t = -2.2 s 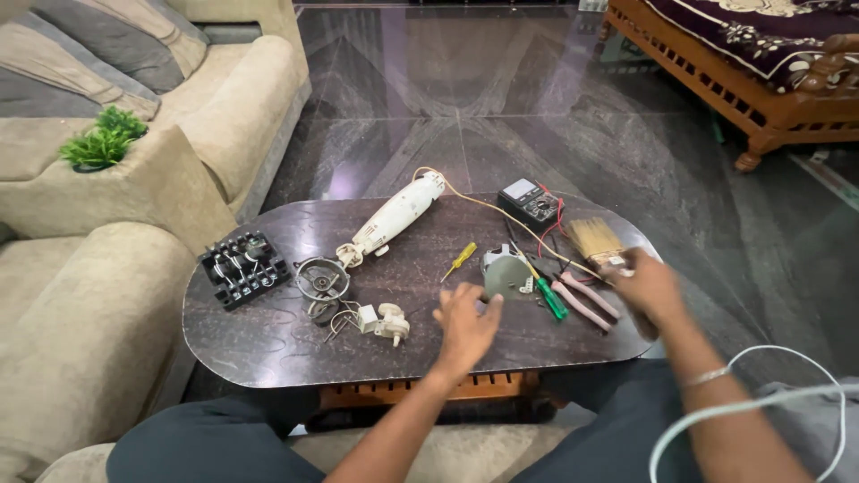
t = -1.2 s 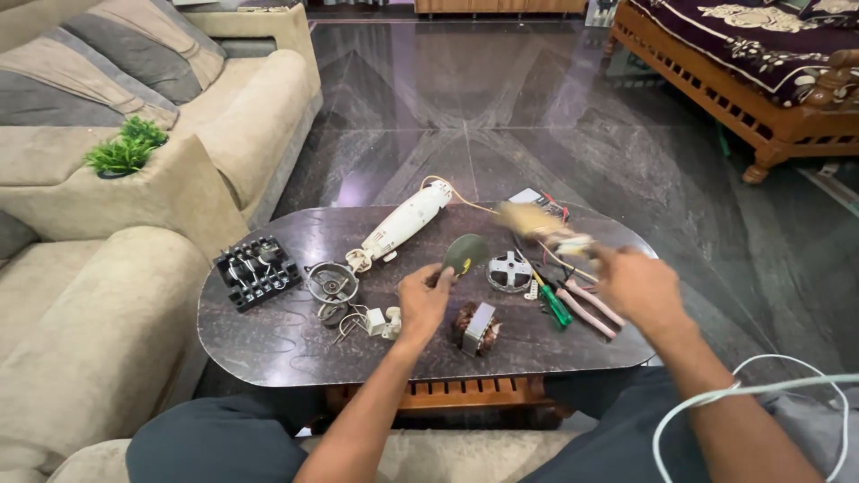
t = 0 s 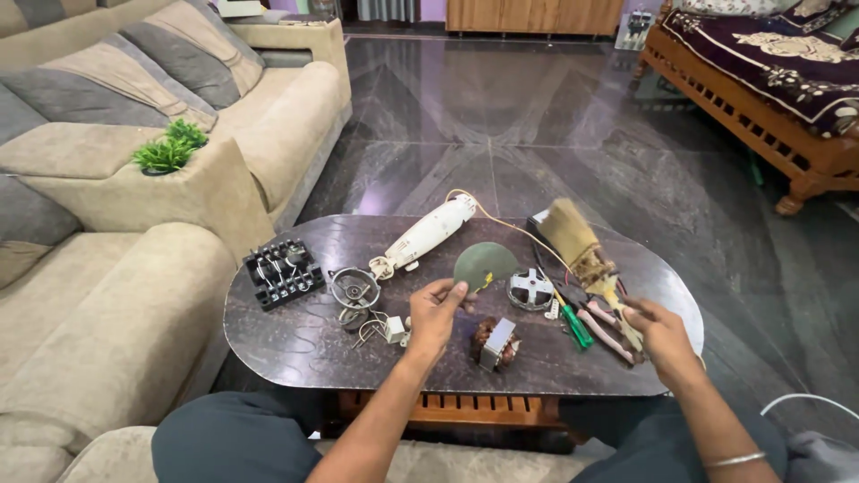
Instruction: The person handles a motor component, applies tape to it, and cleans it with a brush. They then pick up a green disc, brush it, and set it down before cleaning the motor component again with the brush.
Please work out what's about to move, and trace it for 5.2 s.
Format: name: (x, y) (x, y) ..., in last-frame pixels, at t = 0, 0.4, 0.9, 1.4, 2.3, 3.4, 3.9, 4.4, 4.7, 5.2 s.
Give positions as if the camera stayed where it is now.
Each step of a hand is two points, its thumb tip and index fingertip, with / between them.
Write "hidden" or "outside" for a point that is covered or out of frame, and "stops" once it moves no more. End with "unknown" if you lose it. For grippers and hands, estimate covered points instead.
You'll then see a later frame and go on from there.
wide paint brush: (592, 270) (595, 273) (594, 292) (633, 281) (570, 270) (541, 301) (538, 330) (553, 322) (535, 321) (542, 323)
green disc: (485, 267) (434, 285) (430, 300) (424, 307) stops
motor stator with copper windings: (497, 343) (497, 343) (497, 343) (497, 343) (488, 347) (486, 346) (482, 355) stops
left hand: (463, 286)/(469, 285) (427, 283)/(415, 280) (410, 299)/(404, 297) (474, 326)/(443, 304) (504, 377)/(460, 340) stops
right hand: (627, 312)/(619, 300) (611, 325)/(626, 290) (663, 308)/(622, 296) (660, 282)/(665, 275) (585, 285)/(585, 270) (561, 322)/(555, 301) (575, 334)/(562, 319) (584, 339)/(571, 319) (557, 329)/(551, 310) (568, 336)/(560, 315)

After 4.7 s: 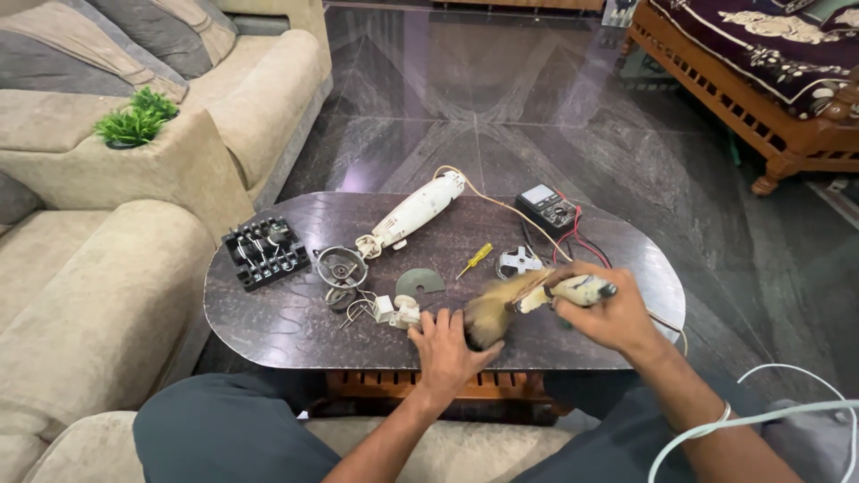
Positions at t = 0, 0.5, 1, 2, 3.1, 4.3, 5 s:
wide paint brush: (534, 294) (541, 296) (545, 308) (620, 276) (626, 272) (543, 319) (520, 383)
motor stator with copper windings: (481, 330) (480, 329) (481, 330) (494, 314) (482, 321) (420, 292) (432, 297)
left hand: (500, 350)/(460, 317) (500, 348)/(460, 315) (500, 353)/(460, 319) (508, 334)/(478, 304) (494, 339)/(466, 300) (440, 302)/(410, 271) (451, 307)/(425, 277)
right hand: (556, 302)/(550, 283) (567, 308)/(559, 288) (579, 312)/(570, 293) (628, 329)/(615, 287) (613, 298)/(641, 288) (590, 344)/(566, 324) (562, 418)/(543, 396)

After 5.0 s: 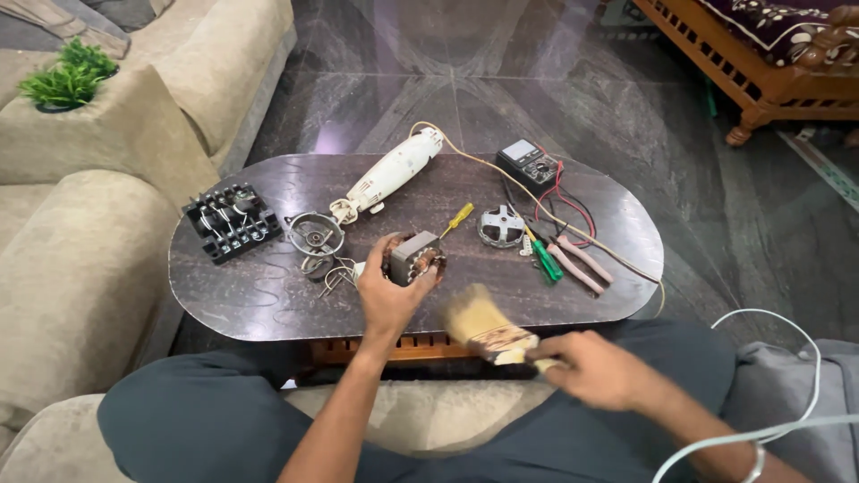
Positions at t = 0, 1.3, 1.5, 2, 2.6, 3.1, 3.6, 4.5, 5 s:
wide paint brush: (505, 341) (516, 354) (541, 306) (492, 308) (541, 315) (555, 293) (629, 220) (621, 227) (621, 227)
motor stator with copper windings: (415, 258) (398, 254) (398, 257) (395, 258) (407, 271) (405, 262) (464, 284) (468, 286) (472, 286)
left hand: (435, 268)/(407, 237) (425, 263)/(391, 231) (423, 265)/(393, 233) (420, 265)/(387, 233) (431, 280)/(403, 243) (429, 273)/(402, 240) (477, 302)/(454, 268) (484, 313)/(450, 263) (477, 318)/(461, 267)
right hand: (546, 373)/(528, 352) (576, 372)/(541, 352) (606, 334)/(577, 310) (536, 336)/(517, 314) (570, 340)/(559, 325) (617, 319)/(587, 297) (629, 237)/(646, 225) (556, 257)/(560, 247) (539, 269)/(540, 260)

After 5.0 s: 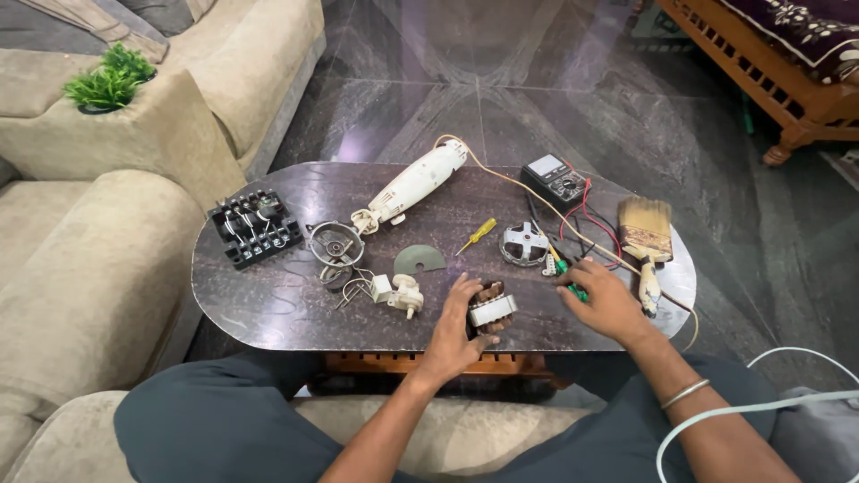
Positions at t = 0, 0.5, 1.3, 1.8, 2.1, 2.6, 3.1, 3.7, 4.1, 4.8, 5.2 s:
green disc: (419, 262) (419, 262) (434, 260) (488, 248) (523, 276) (543, 281) (561, 281) (556, 287) (523, 310) (520, 302) (503, 336)
motor stator with copper windings: (491, 309) (495, 290) (502, 303) (502, 303) (502, 303) (499, 299) stops
left hand: (495, 340)/(480, 287) (500, 303)/(471, 254) (433, 274)/(419, 244) (495, 272)/(466, 221) (525, 300)/(501, 243) (516, 327)/(479, 259) (501, 330)/(468, 277) (514, 338)/(472, 290) (508, 341)/(482, 295) (506, 335)/(481, 299) (502, 330)/(482, 294)
right hand: (561, 292)/(563, 282) (557, 293)/(558, 283) (555, 297)/(561, 290) (556, 263)/(544, 269) (549, 255)/(508, 257) (557, 264)/(527, 262) (582, 260)/(542, 270) (572, 270)/(543, 276) (507, 324)/(520, 289) (506, 323)/(514, 284) (500, 366)/(497, 322)

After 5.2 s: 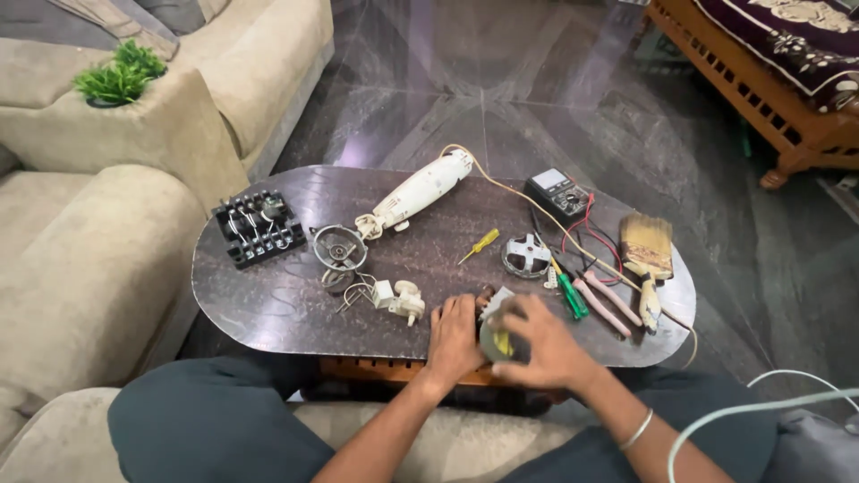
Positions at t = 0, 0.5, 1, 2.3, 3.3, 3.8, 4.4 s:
green disc: (503, 341) (517, 309) (518, 310) (502, 326) (514, 321) (515, 316) (490, 343)
left hand: (501, 335)/(482, 299) (501, 341)/(477, 306) (499, 341)/(479, 301) (499, 336)/(480, 297) (500, 355)/(483, 305) (499, 344)/(482, 300) (490, 341)/(478, 299)
right hand: (499, 371)/(496, 327) (503, 332)/(513, 295) (501, 332)/(513, 299) (484, 341)/(504, 303) (500, 341)/(513, 305) (495, 335)/(514, 297) (483, 363)/(494, 324)

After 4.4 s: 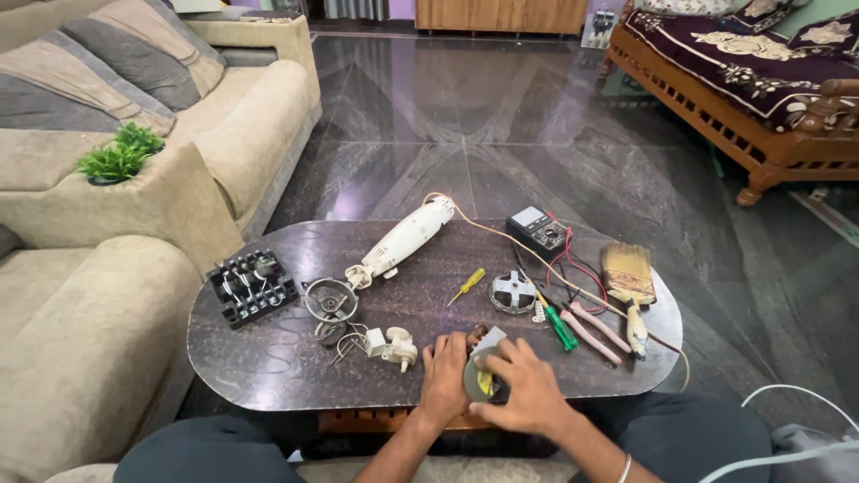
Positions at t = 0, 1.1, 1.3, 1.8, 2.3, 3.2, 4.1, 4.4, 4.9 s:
green disc: (485, 380) (511, 351) (509, 356) (497, 366) (503, 347) (487, 364) (512, 339) (512, 334) (491, 364)
right hand: (479, 401)/(487, 360) (492, 372)/(507, 337) (489, 375)/(505, 340) (481, 390)/(496, 349) (483, 367)/(502, 334) (475, 392)/(486, 352) (491, 361)/(507, 327) (495, 352)/(509, 319) (482, 394)/(483, 351)

